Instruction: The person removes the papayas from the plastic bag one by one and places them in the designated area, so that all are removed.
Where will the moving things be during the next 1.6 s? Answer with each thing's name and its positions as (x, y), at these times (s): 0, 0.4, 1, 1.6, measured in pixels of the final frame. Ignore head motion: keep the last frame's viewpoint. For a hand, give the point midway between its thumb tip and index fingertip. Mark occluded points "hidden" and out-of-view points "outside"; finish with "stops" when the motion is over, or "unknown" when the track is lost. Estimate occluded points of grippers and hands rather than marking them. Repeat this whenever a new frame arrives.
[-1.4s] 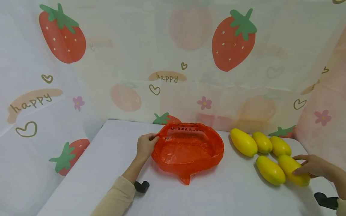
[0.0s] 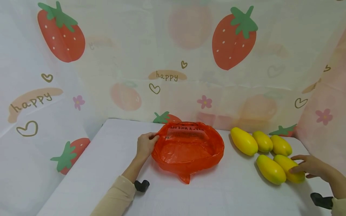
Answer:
right hand: (279, 162) (281, 159) (286, 149) (274, 145)

